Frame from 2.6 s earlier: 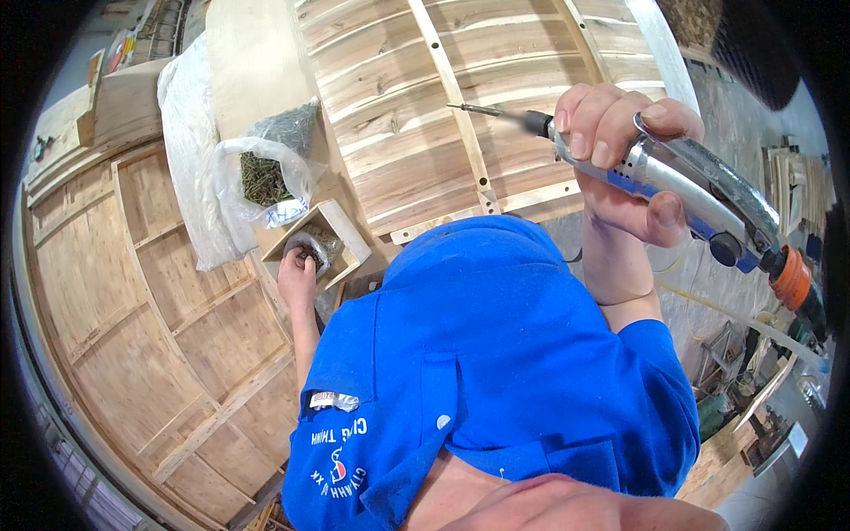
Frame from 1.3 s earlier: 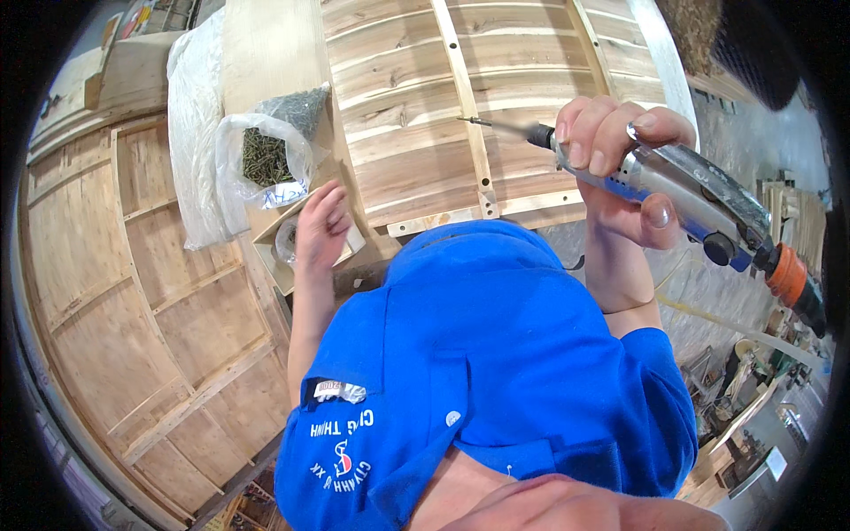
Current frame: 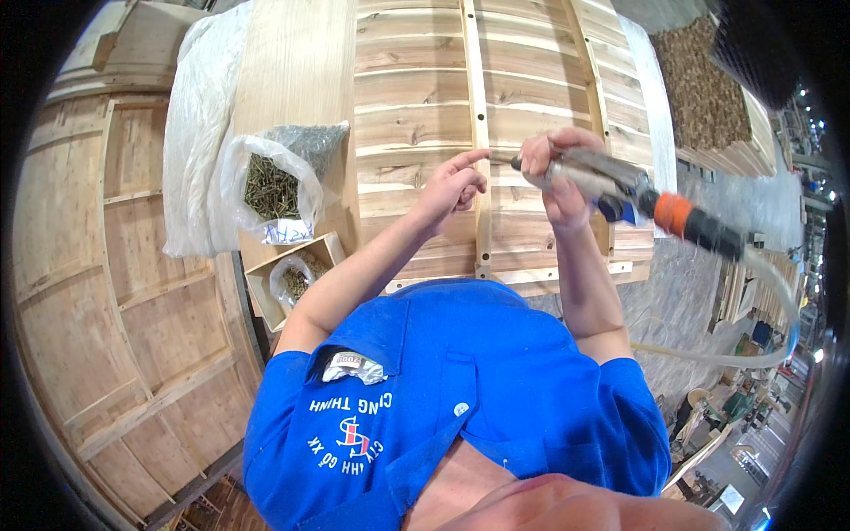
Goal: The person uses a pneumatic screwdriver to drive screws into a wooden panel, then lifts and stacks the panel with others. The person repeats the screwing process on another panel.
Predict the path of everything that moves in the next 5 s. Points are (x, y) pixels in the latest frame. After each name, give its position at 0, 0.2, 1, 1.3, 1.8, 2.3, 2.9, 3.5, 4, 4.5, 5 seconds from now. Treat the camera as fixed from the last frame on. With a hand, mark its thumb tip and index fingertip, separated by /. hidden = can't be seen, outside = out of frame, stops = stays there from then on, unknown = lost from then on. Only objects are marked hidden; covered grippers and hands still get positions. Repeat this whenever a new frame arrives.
silver pneumatic screwdriver with air hose: (598, 182) (584, 110) (529, 69) (522, 69) (518, 69) (601, 186) (630, 262) (627, 263) (632, 286) (643, 313) (646, 315)
small brass-colored screw: (486, 155) (490, 122) hidden hidden hidden hidden hidden hidden hidden hidden hidden
small brass-colored screw: hidden hidden hidden hidden hidden (439, 144) (408, 165) (410, 171) (431, 188) (438, 239) (438, 243)
left hand: (477, 177)/(488, 157) (485, 152)/(494, 123) (487, 90)/(463, 66) (478, 100)/(464, 73) (417, 113)/(427, 108) (428, 143)/(428, 139) (414, 173)/(396, 166) (403, 181)/(388, 179) (422, 192)/(432, 186) (425, 202)/(433, 199) (419, 201)/(428, 208)
right hand: (555, 181)/(555, 131) (534, 100)/(538, 68) (491, 74)/(496, 59) (483, 80)/(484, 66) (483, 74)/(487, 60) (566, 185)/(560, 121) (601, 270)/(600, 195) (595, 275)/(592, 204) (601, 305)/(597, 228) (614, 333)/(609, 259) (623, 328)/(623, 260)

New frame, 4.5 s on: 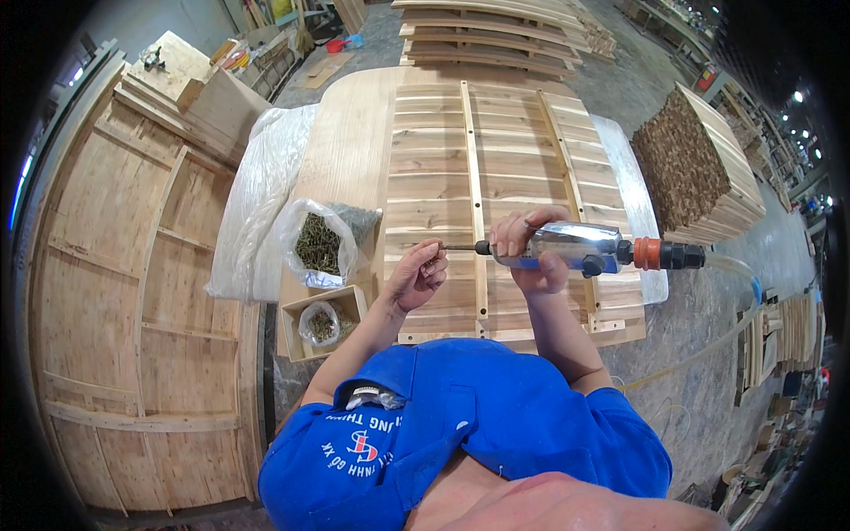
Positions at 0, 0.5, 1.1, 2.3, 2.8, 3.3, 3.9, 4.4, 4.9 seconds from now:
silver pneumatic screwdriver with air hose: (568, 247) (573, 250) (582, 250) (555, 248) (556, 236) (557, 210) (516, 104) (487, 75) (480, 70)
small brass-colored screw: (436, 247) (435, 247) (460, 214) (464, 220) (429, 208) (448, 200) (472, 131) stops
left hand: (432, 247)/(438, 245) (428, 244)/(434, 249) (321, 327)/(328, 323) (319, 321)/(318, 323) (380, 253)/(381, 248) (442, 215)/(447, 209) (469, 155)/(474, 141) (473, 144)/(473, 132) (469, 149)/(468, 137)
right hand: (548, 261)/(532, 218) (556, 259)/(541, 217) (555, 258)/(550, 215) (516, 257)/(518, 214) (532, 253)/(523, 205) (535, 221)/(533, 184) (491, 103)/(494, 92) (470, 79)/(473, 76) (463, 78)/(464, 77)

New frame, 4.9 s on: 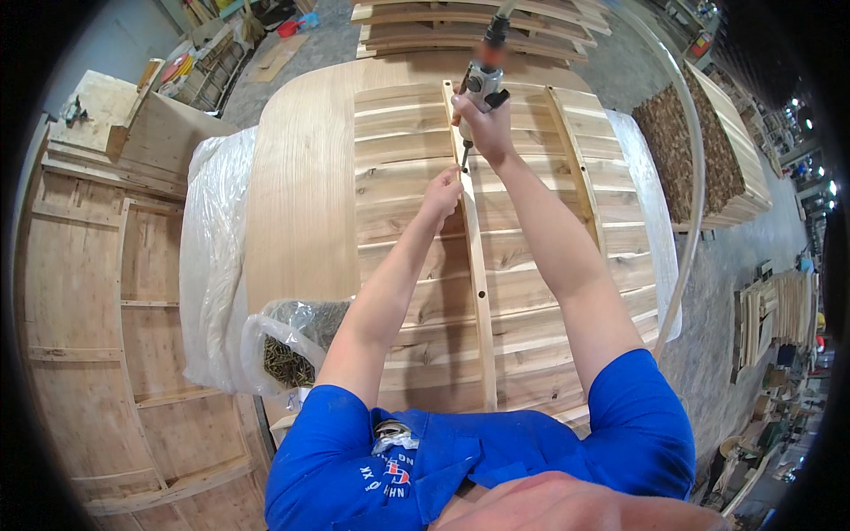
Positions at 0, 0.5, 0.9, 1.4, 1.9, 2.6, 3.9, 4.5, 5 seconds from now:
silver pneumatic screwdriver with air hose: (481, 84) (502, 105) (502, 99) (494, 85) (484, 98) (539, 142) outside outside outside
small brass-colored screw: hidden hidden hidden hidden hidden (439, 197) outside outside outside
left hand: (462, 188)/(459, 166) (456, 181)/(460, 163) (457, 184)/(462, 166) (461, 188)/(463, 164) (438, 184)/(439, 178) (434, 198)/(438, 196) (312, 368)/(311, 355) (306, 406)/(302, 405) (319, 425)/(312, 427)
right hand: (454, 99)/(455, 95) (473, 116)/(472, 115) (474, 106)/(476, 101) (468, 96)/(466, 95) (459, 112)/(460, 114) (493, 140)/(490, 117) outside outside outside

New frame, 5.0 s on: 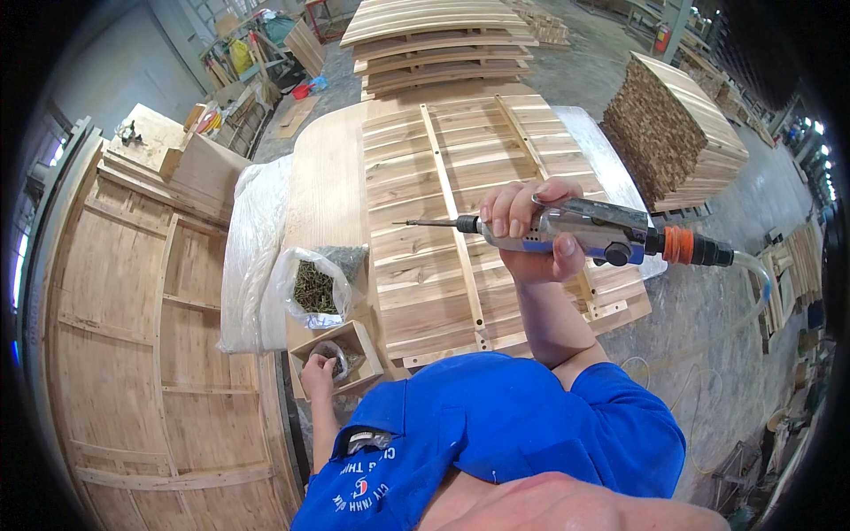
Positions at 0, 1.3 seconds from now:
silver pneumatic screwdriver with air hose: (578, 231) (607, 168)
small brass-colored screw: (400, 223) (485, 156)
left hand: (333, 360)/(327, 364) (428, 212)/(426, 206)
right hand: (568, 246)/(548, 189) (603, 180)/(584, 144)

